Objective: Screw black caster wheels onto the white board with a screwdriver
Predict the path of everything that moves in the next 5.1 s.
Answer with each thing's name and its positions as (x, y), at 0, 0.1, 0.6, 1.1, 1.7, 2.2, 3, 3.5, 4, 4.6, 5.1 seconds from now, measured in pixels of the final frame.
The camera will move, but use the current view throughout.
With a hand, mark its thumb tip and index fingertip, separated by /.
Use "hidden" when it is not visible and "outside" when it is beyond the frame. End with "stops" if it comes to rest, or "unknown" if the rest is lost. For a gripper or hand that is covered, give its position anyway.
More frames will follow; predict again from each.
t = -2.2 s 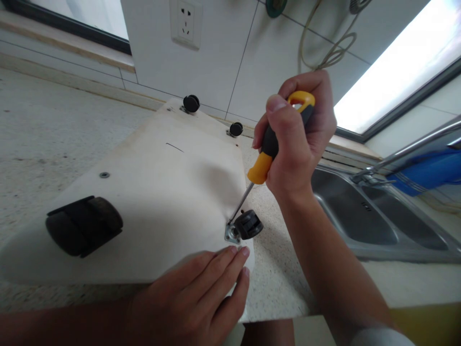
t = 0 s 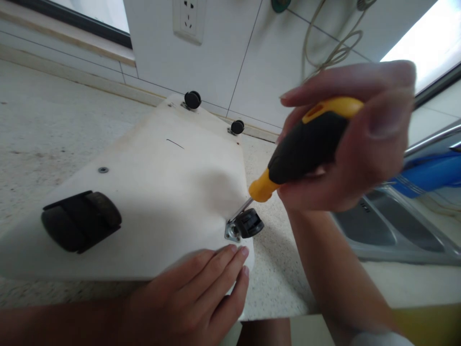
yellow and black screwdriver: (288, 165) (277, 154) (266, 154) (294, 185) (285, 162) (286, 176) (276, 166) (268, 167) (273, 173) (281, 170) (267, 169)

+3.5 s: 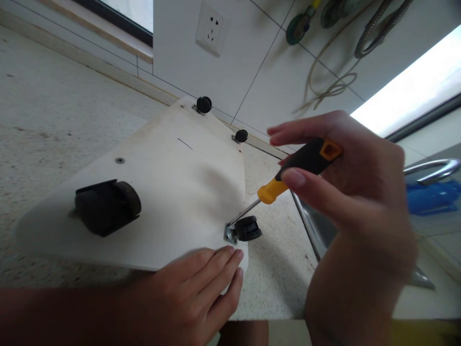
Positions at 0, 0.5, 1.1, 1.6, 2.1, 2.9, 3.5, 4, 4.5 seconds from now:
yellow and black screwdriver: (282, 180) (291, 186) (288, 184) (283, 182) (282, 180) (282, 183) (281, 185) (277, 181) (281, 186)
right hand: (276, 172)/(279, 147) (294, 185)/(296, 128) (276, 161)/(289, 158) (284, 183)/(288, 136) (286, 172)/(282, 135) unknown

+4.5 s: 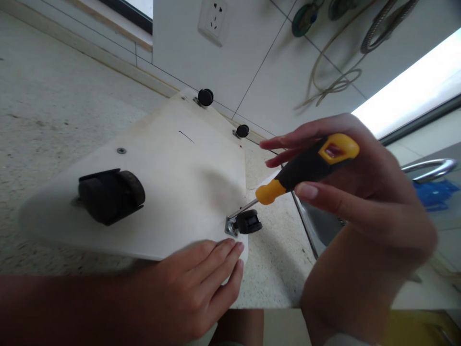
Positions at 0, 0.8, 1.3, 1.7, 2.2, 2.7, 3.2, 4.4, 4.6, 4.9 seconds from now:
yellow and black screwdriver: (288, 178) (280, 170) (284, 173) (286, 176) (280, 171) (282, 184) (277, 174) (274, 170) stops
right hand: (288, 194)/(290, 145) (279, 162)/(292, 137) (284, 155)/(286, 138) (275, 144)/(301, 161) (270, 150)/(287, 140) (275, 152)/(303, 159) (270, 164)/(282, 136) (264, 159)/(282, 127) (266, 156)/(282, 126) (268, 151)/(291, 141)

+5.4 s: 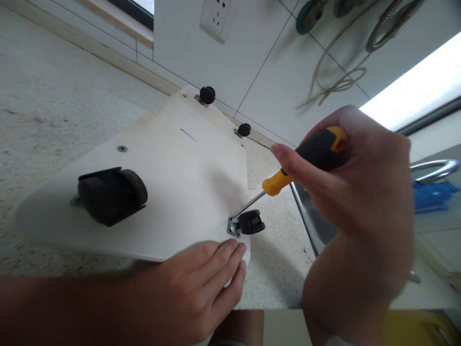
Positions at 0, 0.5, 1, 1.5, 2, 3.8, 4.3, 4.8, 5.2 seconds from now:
yellow and black screwdriver: (285, 175) (288, 173) (289, 178) (291, 176) (324, 215) (292, 222) (300, 220) (313, 220) (336, 232)
white board with black caster wheels: (171, 181) (170, 180) (171, 181) (170, 182) (176, 177) (198, 169) (219, 168) (251, 167) (368, 206)
left hand: (230, 293)/(246, 266) (229, 292)/(247, 265) (230, 292)/(246, 265) (227, 288)/(246, 265) (226, 291)/(245, 265) (176, 207)/(177, 184) unknown
right hand: (276, 147)/(310, 154) (276, 136)/(314, 160) (283, 135)/(317, 160) (267, 155)/(310, 149) (319, 219)/(339, 217) (286, 226)/(294, 220) (294, 224)/(301, 219) (306, 221)/(313, 216) (325, 227)/(331, 224)

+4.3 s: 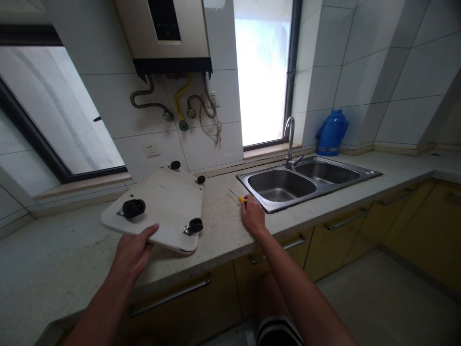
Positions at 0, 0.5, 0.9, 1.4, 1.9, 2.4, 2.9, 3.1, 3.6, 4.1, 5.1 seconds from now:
yellow and black screwdriver: (241, 200) (247, 195) (262, 191) (249, 190) (255, 189) (254, 190) (252, 192) (252, 191) (249, 188) (248, 190) hidden
white board with black caster wheels: (171, 206) (174, 197) (212, 180) (210, 202) (214, 203) (209, 197) stops
right hand: (238, 204)/(243, 199) (242, 198)/(247, 192) (252, 193)/(259, 189) (247, 192)/(250, 189) (254, 190)/(254, 189) (253, 191)/(254, 189) (249, 191)/(251, 190) (249, 189)/(251, 189) (247, 186)/(248, 186) (245, 187)/(247, 186) unknown

